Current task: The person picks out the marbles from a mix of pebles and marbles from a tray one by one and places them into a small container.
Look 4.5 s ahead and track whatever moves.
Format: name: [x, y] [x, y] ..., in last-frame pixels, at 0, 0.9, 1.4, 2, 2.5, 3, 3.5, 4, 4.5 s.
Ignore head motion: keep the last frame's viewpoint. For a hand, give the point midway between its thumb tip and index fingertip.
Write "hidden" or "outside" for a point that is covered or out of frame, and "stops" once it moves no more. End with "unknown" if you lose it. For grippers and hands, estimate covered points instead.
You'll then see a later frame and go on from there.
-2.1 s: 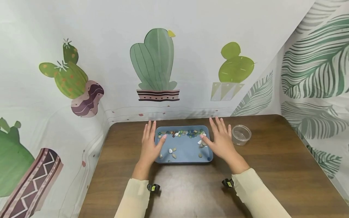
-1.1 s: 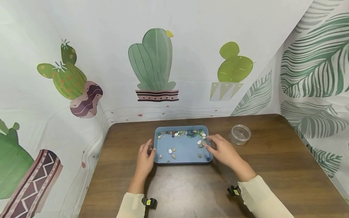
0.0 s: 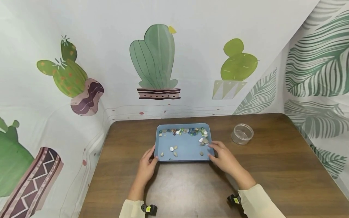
blue glass marble: [209, 158] [209, 158] [208, 153] hidden hidden hidden [208, 145] [214, 138] [228, 132]
right hand: [210, 151] [209, 152] [209, 155] [210, 156] [211, 156] [211, 154] [209, 147] [216, 138] [230, 133]

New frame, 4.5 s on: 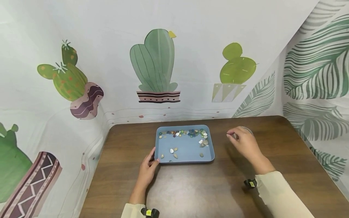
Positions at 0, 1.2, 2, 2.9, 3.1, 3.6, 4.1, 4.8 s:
blue glass marble: [228, 134] [240, 134] hidden hidden [246, 139] stops
right hand: [230, 135] [243, 135] [239, 134] [221, 140] [216, 143] [204, 149] [192, 151] [179, 156]

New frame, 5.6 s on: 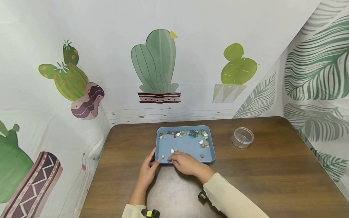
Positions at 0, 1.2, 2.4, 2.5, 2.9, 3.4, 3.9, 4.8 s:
green glass marble: [171, 161] [171, 161] hidden hidden hidden [171, 158] [174, 154] [184, 151]
right hand: [171, 161] [172, 162] [173, 162] [173, 162] [172, 162] [174, 159] [175, 157] [184, 151]

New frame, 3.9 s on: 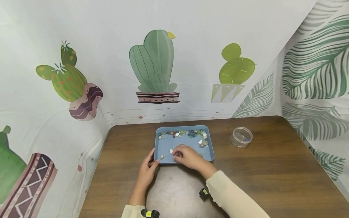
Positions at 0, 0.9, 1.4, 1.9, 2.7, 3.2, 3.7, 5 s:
green glass marble: [173, 154] [183, 151] [189, 148] [199, 144] [217, 140] [230, 138] [240, 137] hidden
right hand: [174, 157] [183, 151] [190, 149] [200, 145] [219, 141] [232, 138] [242, 137] [238, 137]

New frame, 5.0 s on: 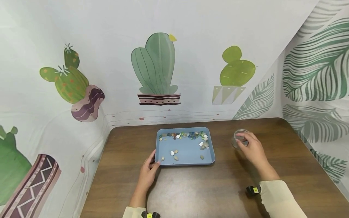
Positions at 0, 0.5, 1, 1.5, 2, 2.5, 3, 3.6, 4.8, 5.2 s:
right hand: [238, 138] [230, 140] [221, 142] [213, 144] [208, 144] [207, 144] [207, 143] stops

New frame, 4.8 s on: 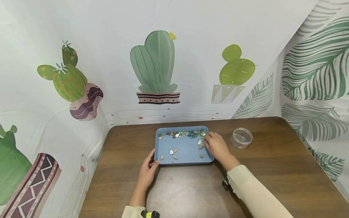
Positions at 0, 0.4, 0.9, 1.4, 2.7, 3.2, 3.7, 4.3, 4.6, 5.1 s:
dark glass marble: [204, 139] [205, 138] [210, 138] [219, 137] [241, 134] [241, 134] [240, 135] hidden hidden hidden
right hand: [206, 141] [207, 140] [212, 138] [221, 137] [245, 135] [245, 135] [243, 135] [242, 135] [237, 136] [229, 137]

